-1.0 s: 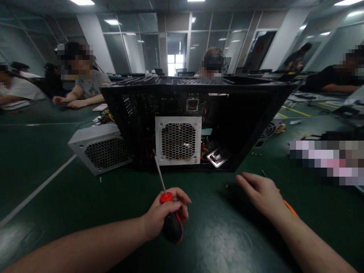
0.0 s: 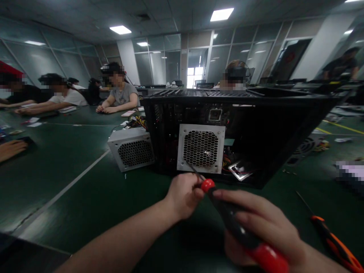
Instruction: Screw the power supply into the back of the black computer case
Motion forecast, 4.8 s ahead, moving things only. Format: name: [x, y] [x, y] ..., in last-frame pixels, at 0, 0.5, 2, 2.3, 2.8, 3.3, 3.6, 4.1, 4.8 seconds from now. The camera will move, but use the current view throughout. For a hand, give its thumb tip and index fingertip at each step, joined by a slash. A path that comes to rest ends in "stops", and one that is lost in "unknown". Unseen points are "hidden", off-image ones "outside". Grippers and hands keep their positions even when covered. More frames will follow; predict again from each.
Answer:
red and black screwdriver: [227, 212] [226, 183] [217, 194] [212, 199] [212, 191] [216, 182] [211, 191] [211, 185] [202, 189]
left hand: [203, 189]/[213, 197] [179, 156]/[177, 146] [179, 155]/[178, 147] [179, 155]/[179, 147] [179, 156]/[179, 149] [179, 157]/[180, 150] [178, 156]/[179, 149] [179, 155]/[179, 148] [178, 154]/[181, 151]
right hand: [229, 214]/[216, 199] [226, 191]/[233, 176] [219, 204]/[218, 190] [218, 215]/[208, 202] [214, 199]/[199, 181] [213, 194]/[207, 180] [227, 229]/[208, 211] [241, 205]/[217, 193] [242, 230]/[199, 211]

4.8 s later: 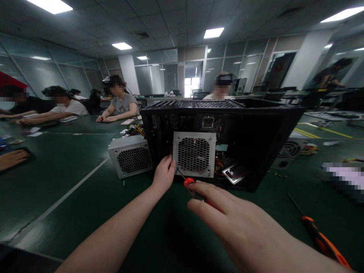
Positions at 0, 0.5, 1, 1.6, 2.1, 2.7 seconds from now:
red and black screwdriver: [193, 189] [203, 185] [209, 175] [205, 179] [203, 186] [200, 180]
right hand: [228, 224]/[190, 208] [220, 199]/[203, 189] [213, 176]/[212, 168] [223, 194]/[205, 187] [205, 196]/[202, 181] [205, 201]/[203, 187]

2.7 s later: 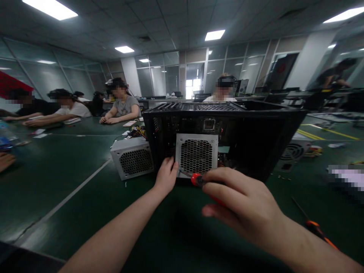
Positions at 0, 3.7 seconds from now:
left hand: [176, 161]/[178, 157] [175, 150]/[176, 150]
right hand: [206, 204]/[203, 190] [227, 200]/[204, 185]

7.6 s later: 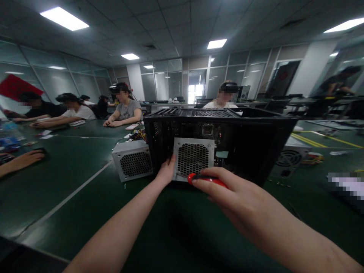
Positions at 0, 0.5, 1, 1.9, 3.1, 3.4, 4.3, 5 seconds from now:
red and black screwdriver: [198, 179] [204, 183] [200, 197] [197, 195] [194, 185] [195, 186] [194, 181] [194, 189]
right hand: [221, 194]/[191, 180] [204, 184]/[211, 174] [218, 211]/[190, 190] [214, 210]/[193, 203] [214, 202]/[194, 192] [215, 201]/[194, 193] [205, 203]/[192, 195] [204, 204]/[191, 197]

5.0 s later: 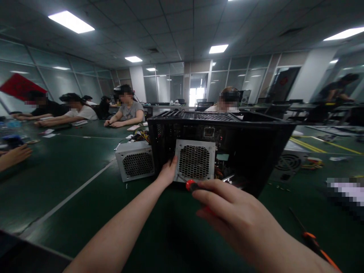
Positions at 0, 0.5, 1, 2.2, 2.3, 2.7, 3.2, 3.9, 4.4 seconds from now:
red and black screwdriver: [196, 189] [202, 178] [197, 190] [202, 178] [201, 177] [200, 182] [208, 184] [199, 187] [200, 185]
right hand: [205, 204]/[193, 197] [213, 181]/[203, 172] [220, 211]/[191, 203] [210, 185]/[206, 177] [213, 190]/[203, 177] [225, 195]/[199, 185] [213, 192]/[216, 180] [230, 206]/[198, 193] [227, 204]/[198, 194]

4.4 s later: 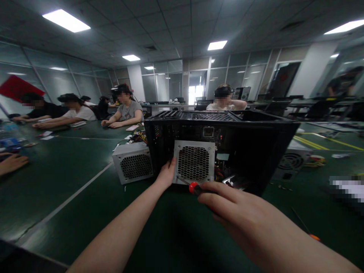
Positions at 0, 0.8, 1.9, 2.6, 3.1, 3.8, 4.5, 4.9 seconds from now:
red and black screwdriver: [199, 190] [208, 182] [208, 183] [201, 192] [200, 194] [203, 190] [201, 195] [202, 196]
right hand: [228, 211]/[197, 200] [213, 181]/[208, 167] [212, 186]/[214, 176] [218, 203]/[195, 187] [214, 210]/[196, 197] [215, 204]/[203, 178] [215, 209]/[197, 196] [215, 210]/[200, 197]

